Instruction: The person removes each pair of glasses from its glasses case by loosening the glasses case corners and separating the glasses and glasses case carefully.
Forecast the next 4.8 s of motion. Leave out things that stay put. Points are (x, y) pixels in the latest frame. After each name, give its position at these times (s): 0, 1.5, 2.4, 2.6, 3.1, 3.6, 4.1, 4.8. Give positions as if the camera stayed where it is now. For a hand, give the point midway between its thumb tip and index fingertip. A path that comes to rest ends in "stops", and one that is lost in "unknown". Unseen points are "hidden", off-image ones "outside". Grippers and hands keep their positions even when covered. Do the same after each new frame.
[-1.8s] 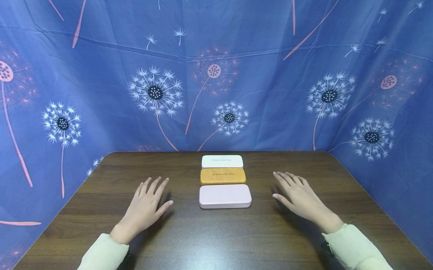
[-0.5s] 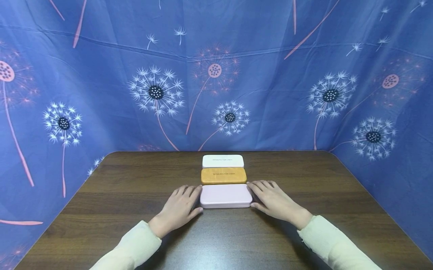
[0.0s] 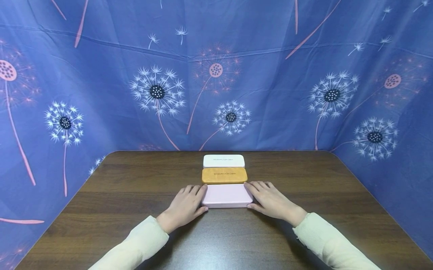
pink glasses case: (227, 196) (228, 197) (228, 207) stops
left hand: (211, 199) (211, 200) (211, 210) stops

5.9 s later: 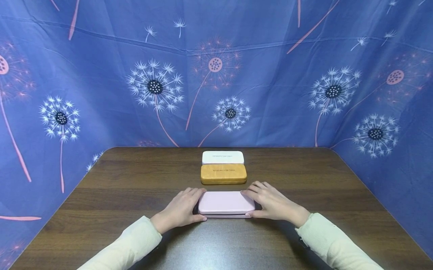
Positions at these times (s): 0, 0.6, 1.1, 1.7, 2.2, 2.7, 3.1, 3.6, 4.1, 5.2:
right hand: (248, 206) (248, 204) (248, 201) (248, 199) (248, 196) (247, 194) (247, 192) (247, 185) (247, 182) (246, 180)

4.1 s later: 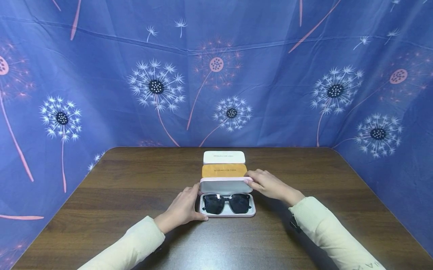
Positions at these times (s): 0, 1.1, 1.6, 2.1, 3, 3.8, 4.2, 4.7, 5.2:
right hand: (248, 182) (248, 180) (241, 191) (236, 202) (232, 203) stops

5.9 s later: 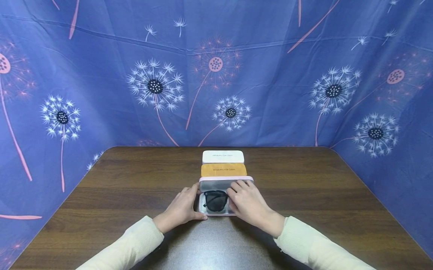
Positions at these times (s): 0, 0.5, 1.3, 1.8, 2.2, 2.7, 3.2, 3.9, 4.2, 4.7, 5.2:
black sunglasses: (228, 200) (235, 199) (254, 197) (268, 196) (277, 194) (280, 189) (280, 183) (279, 178) stops
right hand: (235, 199) (242, 197) (260, 196) (275, 194) (285, 191) (288, 186) (288, 181) (286, 176) stops

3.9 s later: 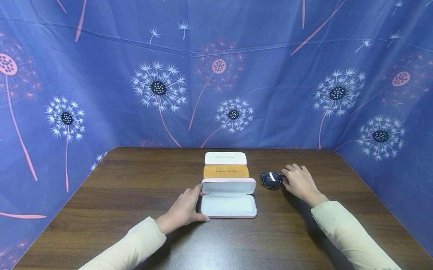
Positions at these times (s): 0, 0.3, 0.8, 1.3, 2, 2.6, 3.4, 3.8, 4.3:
right hand: (289, 178) (288, 177) (289, 178) (288, 178) (273, 176) (258, 181) (251, 181) stops

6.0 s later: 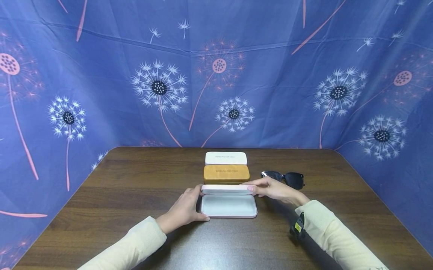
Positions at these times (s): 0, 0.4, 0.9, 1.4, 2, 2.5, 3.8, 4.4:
right hand: (250, 189) (249, 192) (250, 197) (250, 199) (250, 203) (249, 210) (252, 207) (251, 205)

